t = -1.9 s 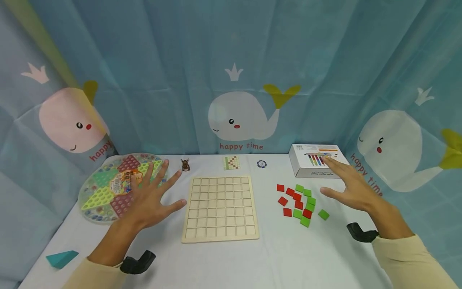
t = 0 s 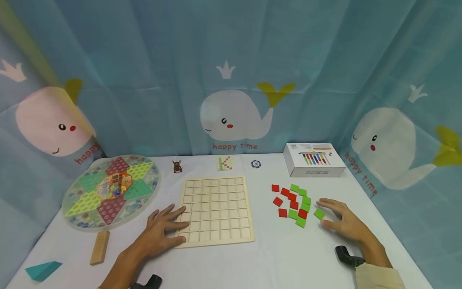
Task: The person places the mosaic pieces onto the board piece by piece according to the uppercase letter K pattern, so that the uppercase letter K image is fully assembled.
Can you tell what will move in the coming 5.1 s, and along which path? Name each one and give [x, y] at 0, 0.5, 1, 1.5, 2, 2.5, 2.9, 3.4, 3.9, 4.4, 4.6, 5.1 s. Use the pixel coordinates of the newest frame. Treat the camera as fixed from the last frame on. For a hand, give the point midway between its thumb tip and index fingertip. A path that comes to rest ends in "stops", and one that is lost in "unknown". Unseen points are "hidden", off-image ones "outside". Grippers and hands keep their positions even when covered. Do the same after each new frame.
green square mosaic tile: [319, 214] [319, 214] [321, 210] [312, 195] [298, 191] [274, 180] [250, 173] [222, 171] [205, 176] [200, 180] [198, 182] [197, 183]
right hand: [317, 214] [315, 215] [319, 213] [308, 198] [294, 193] [270, 182] [245, 175] [217, 173] [199, 177] [194, 181] [191, 183] [193, 174]

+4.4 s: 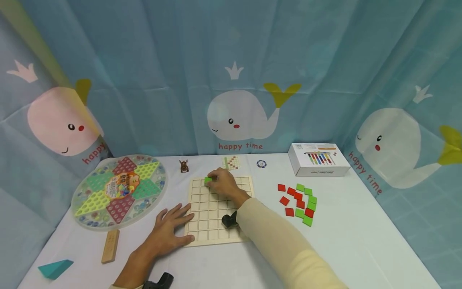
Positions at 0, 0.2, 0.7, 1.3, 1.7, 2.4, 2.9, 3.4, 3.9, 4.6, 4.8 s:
green square mosaic tile: [300, 187] [300, 187] [300, 187] [300, 187] [300, 187] [300, 187] [300, 187] [302, 186] [308, 177] [290, 174] [279, 175]
right hand: [201, 181] [199, 182] [201, 174] [241, 157] [284, 158] [305, 179] [299, 186] [300, 188] [306, 180] [288, 176] [276, 176]

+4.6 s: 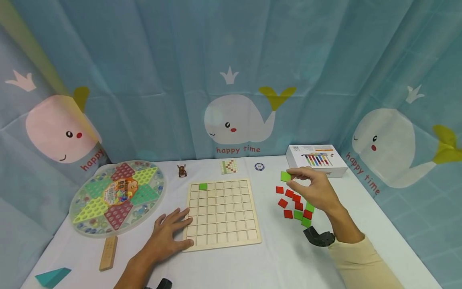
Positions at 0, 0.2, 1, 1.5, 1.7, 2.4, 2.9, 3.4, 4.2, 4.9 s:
green square mosaic tile: [286, 176] [275, 176] [226, 181] [208, 187] [205, 189] [203, 193] stops
right hand: [285, 178] [273, 178] [222, 183] [204, 189] [200, 191] [198, 193] [202, 184] [220, 180] [279, 196] [295, 215]

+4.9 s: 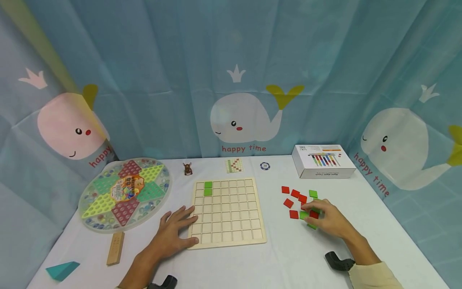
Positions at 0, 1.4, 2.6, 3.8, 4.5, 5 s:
green square mosaic tile: [304, 215] [309, 202] [269, 185] [216, 191] [208, 198] [207, 199]
right hand: [300, 216] [306, 206] [265, 187] [211, 192] [202, 199] [201, 199]

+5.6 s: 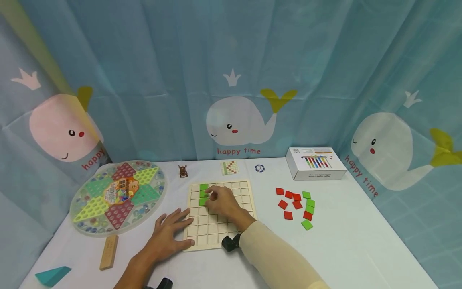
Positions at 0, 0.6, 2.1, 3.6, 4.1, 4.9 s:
green square mosaic tile: [307, 225] [307, 225] [307, 225] [307, 208] [294, 198] [254, 188]
right hand: [200, 198] [233, 189] [306, 227] [303, 213] [290, 202] [248, 192]

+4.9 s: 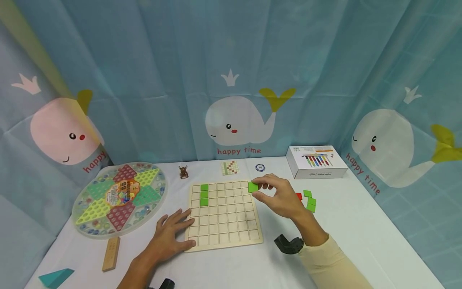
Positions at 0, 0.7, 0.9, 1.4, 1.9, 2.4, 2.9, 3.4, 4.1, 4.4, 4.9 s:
green square mosaic tile: [253, 187] [221, 192] [213, 197] [205, 207] [204, 210] stops
right hand: [247, 191] [215, 195] [207, 199] [198, 210] [197, 211] [211, 201] [251, 195] [296, 183] [305, 191] stops

